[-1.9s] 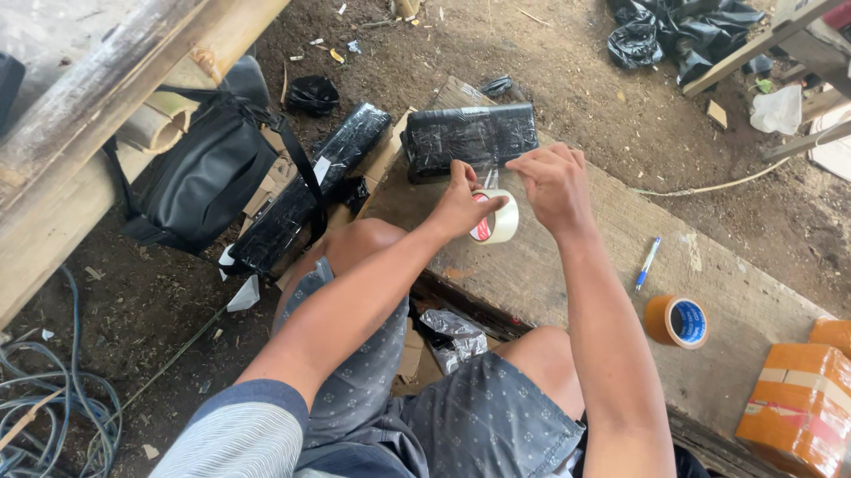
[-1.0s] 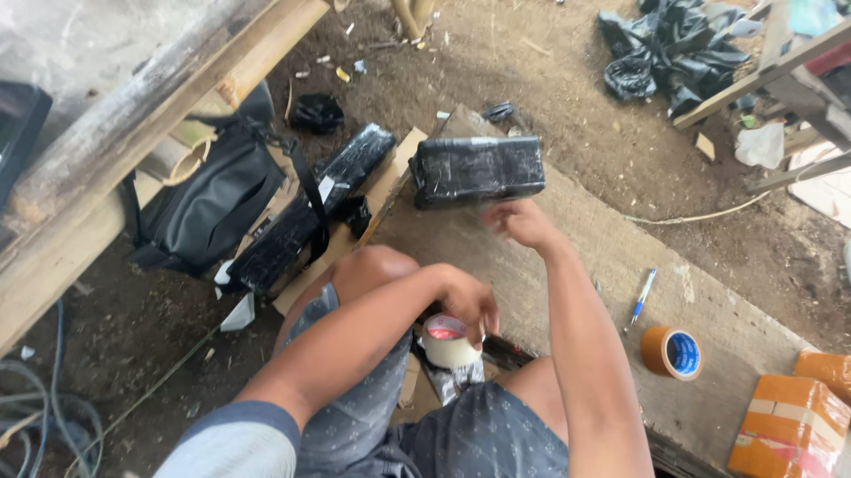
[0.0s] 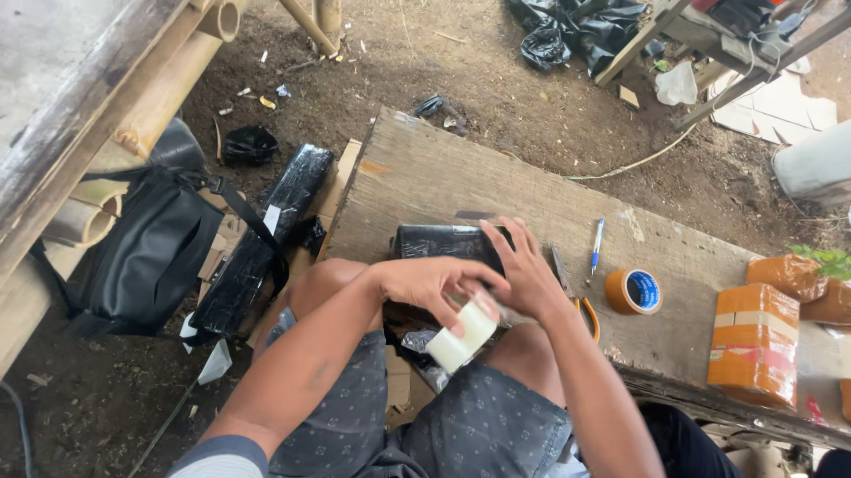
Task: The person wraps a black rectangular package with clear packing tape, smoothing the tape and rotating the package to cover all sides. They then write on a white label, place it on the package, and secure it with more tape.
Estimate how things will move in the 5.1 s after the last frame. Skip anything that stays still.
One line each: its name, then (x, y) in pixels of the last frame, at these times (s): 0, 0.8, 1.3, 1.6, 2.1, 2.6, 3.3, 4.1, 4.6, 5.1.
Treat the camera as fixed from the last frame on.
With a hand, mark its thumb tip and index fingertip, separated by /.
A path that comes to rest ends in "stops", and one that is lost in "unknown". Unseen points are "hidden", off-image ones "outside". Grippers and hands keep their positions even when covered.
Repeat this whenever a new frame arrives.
black wrapped rectangular package: (455, 250) (458, 256) (458, 256) (458, 256) (458, 256) (463, 260) (465, 261) (463, 252) (458, 216) (455, 215)
clear packing tape roll: (461, 335) (423, 337) (428, 305) (427, 304) (428, 305) (427, 315) (424, 323) (421, 315) (420, 208) (430, 263)
left hand: (458, 334)/(507, 291) (426, 298)/(429, 294) (433, 198)/(426, 199) (425, 204)/(420, 210) (425, 216)/(415, 206) (390, 267)/(421, 208) (393, 309)/(438, 228) (376, 312)/(441, 281) (402, 262)/(406, 188) (407, 258)/(413, 196)
right hand: (496, 281)/(487, 220) (417, 381)/(423, 356) (435, 305)/(424, 311) (433, 309)/(425, 314) (435, 309)/(428, 313) (431, 323)/(427, 329) (436, 329)/(425, 335) (432, 318)/(419, 322) (443, 222)/(424, 235) (454, 253)/(439, 275)

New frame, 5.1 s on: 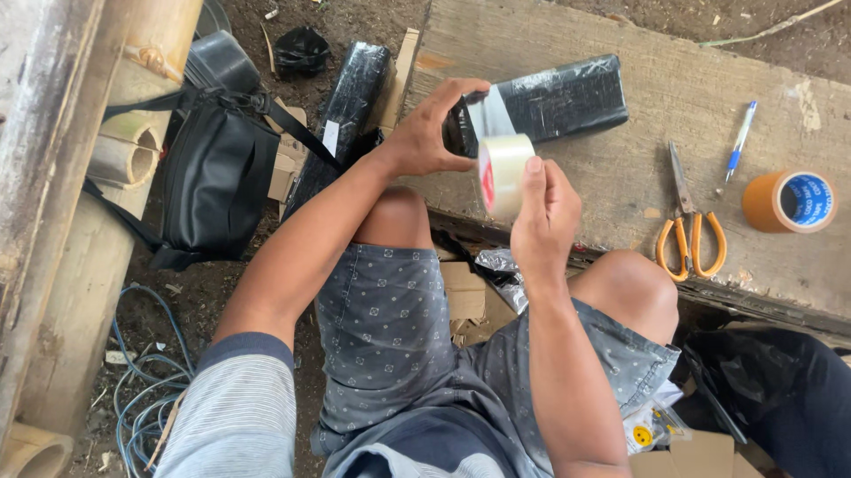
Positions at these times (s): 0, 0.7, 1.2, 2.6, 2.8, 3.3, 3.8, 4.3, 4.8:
black wrapped rectangular package: (540, 108) (543, 107) (548, 113) (549, 114) (553, 108) (538, 76) (511, 57) (502, 63) (503, 71)
clear packing tape roll: (507, 175) (511, 203) (525, 209) (509, 207) (510, 204) (499, 136) (464, 71) (467, 76) (501, 132)
left hand: (479, 168)/(485, 87) (478, 176)/(498, 82) (473, 147)/(479, 126) (461, 175)/(478, 141) (473, 207)/(520, 155) (468, 163)/(494, 93) (474, 147)/(439, 52) (472, 148)/(450, 52) (473, 155)/(456, 59)
right hand: (538, 161)/(518, 189) (542, 176)/(518, 201) (562, 182)/(535, 208) (532, 202)/(534, 221) (544, 185)/(571, 159) outside (534, 68)/(512, 70) (559, 82)/(552, 87) (509, 96)/(509, 120)

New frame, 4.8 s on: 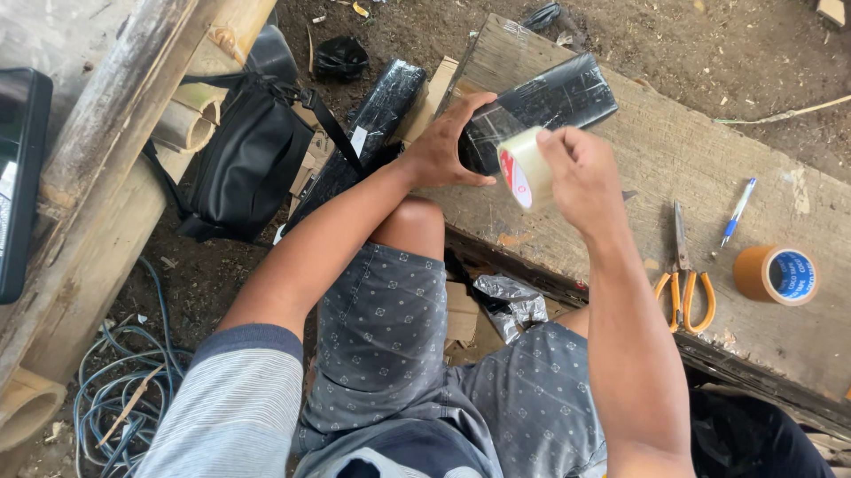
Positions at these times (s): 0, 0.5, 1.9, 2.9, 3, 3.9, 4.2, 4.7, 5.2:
clear packing tape roll: (528, 167) (522, 194) (515, 208) (528, 219) (529, 218) (537, 225) (537, 226) (542, 246) (538, 326)
small cutter blade: (628, 195) (628, 195) (628, 195) (600, 196) (599, 198) (540, 174) (546, 178) (555, 182) (555, 182)
left hand: (495, 184)/(496, 95) (491, 187)/(492, 100) (471, 177)/(517, 157) (539, 211)/(504, 168) (540, 215)/(502, 173) (551, 216)/(531, 202) (551, 213)/(531, 197) (554, 231)/(541, 221) (555, 333)/(583, 283)
right hand: (542, 136)/(537, 158) (541, 173)/(534, 196) (527, 206)/(529, 207) (607, 205)/(599, 186) (609, 203)/(607, 188) (558, 176)/(550, 167) (547, 180)/(540, 179) (510, 185)/(483, 108) (565, 149)/(498, 74)

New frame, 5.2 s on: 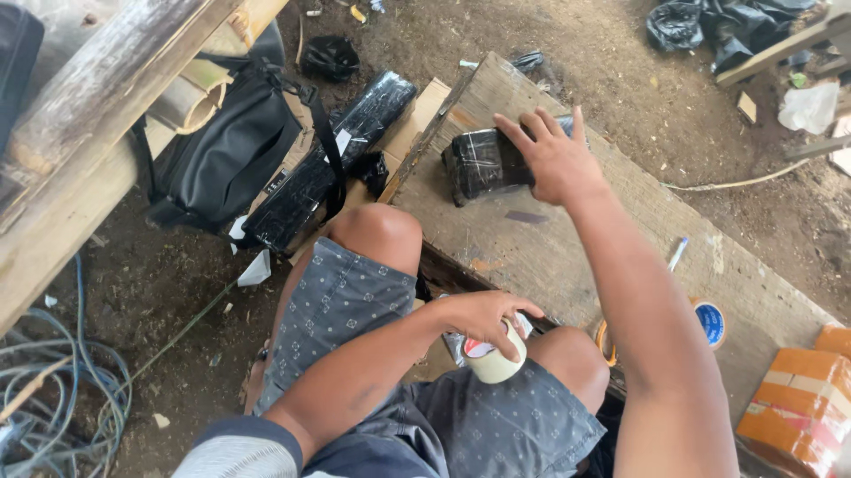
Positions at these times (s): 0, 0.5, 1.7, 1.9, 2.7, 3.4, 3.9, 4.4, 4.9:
black wrapped rectangular package: (509, 158) (528, 265) (519, 242) (519, 242) (517, 245) (515, 241) (495, 264) (489, 254) (494, 229)
clear packing tape roll: (493, 351) (493, 386) (569, 319) (570, 319) (573, 323) (573, 322) (570, 323) (582, 284) (595, 254)
left hand: (510, 359)/(538, 314) (535, 373)/(538, 377) (570, 208)/(561, 204) (573, 208)/(562, 204) (535, 292)/(590, 243) (539, 280)/(589, 222) (540, 285)/(573, 226) (546, 254)/(583, 238) (533, 284)/(564, 200)
right hand: (539, 190)/(490, 110) (552, 287)/(513, 225) (579, 316)/(559, 319) (582, 317)/(562, 322) (583, 320)/(567, 330) (590, 317)/(569, 321) (589, 318)/(570, 317) (610, 280)/(584, 276) (626, 250)/(602, 246)

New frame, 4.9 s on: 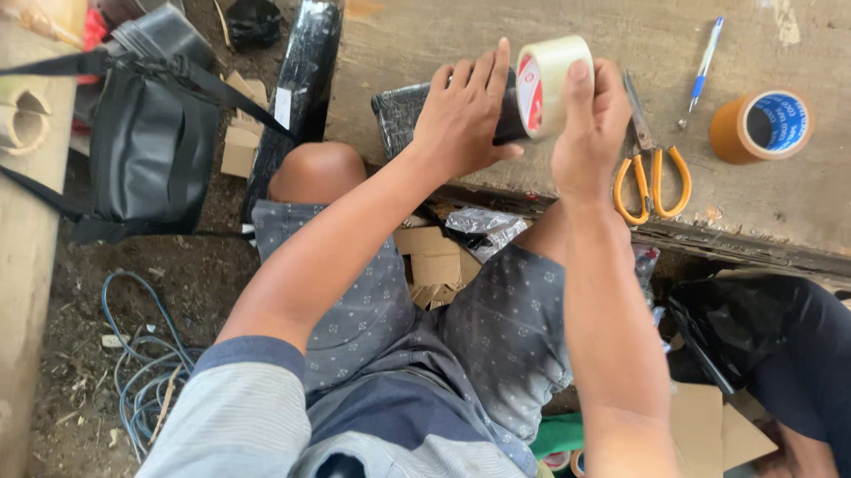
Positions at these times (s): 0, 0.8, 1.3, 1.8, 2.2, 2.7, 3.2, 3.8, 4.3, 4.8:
black wrapped rectangular package: (445, 116) (464, 109) (454, 152) (445, 104) (450, 109) (452, 105) (441, 116) (451, 109) (447, 110) (443, 107)
clear packing tape roll: (553, 86) (549, 165) (540, 167) (522, 61) (536, 161) (523, 168) (521, 87) (533, 174) (523, 178) (520, 185)
left hand: (519, 159)/(503, 38) (507, 152)/(545, 48) (498, 156)/(535, 62) (480, 156)/(480, 33) (477, 158)/(533, 47) (477, 141)/(524, 33) (476, 133)/(499, 36) (469, 152)/(529, 45) (476, 145)/(523, 42) (565, 85)/(547, 39)
right hand: (585, 61)/(562, 73) (567, 155)/(551, 162) (568, 141)/(542, 147) (534, 65)/(518, 65) (559, 147)/(543, 154) (541, 158)/(536, 165) (536, 93)/(525, 74) (557, 159)/(540, 158) (541, 167)/(531, 171) (537, 177)/(540, 187)

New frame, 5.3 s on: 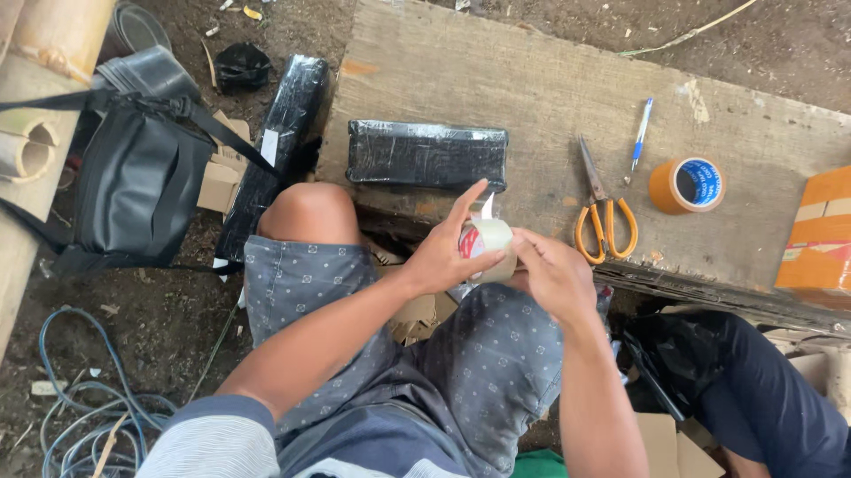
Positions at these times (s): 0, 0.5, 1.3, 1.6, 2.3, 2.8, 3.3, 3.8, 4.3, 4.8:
black wrapped rectangular package: (427, 155) (423, 156) (383, 138) (383, 138) (383, 138) (383, 138) (390, 141) (388, 129) (403, 120) (403, 132)
clear packing tape roll: (487, 248) (467, 247) (448, 223) (448, 222) (455, 221) (454, 220) (427, 312) (447, 229) (364, 14) (354, 54)
small cutter blade: hidden hidden (472, 138) (474, 128) (457, 170) hidden hidden hidden (501, 165) (501, 165)
left hand: (499, 258)/(480, 183) (462, 237)/(467, 175) (447, 219)/(429, 144) (459, 232)/(433, 145) (465, 221)/(451, 194) (466, 224)/(465, 191) (443, 321)/(455, 296) (442, 237)/(481, 183) (411, 71)/(405, 6) (418, 175)/(476, 123)
right hand: (522, 243)/(504, 235) (472, 203)/(492, 126) (482, 144)/(478, 128) (477, 137)/(481, 123) (483, 174)/(469, 167) (479, 161)/(490, 113) (443, 188)/(436, 103) (433, 168)/(444, 79) (455, 248)/(457, 225) (541, 174)/(509, 178)

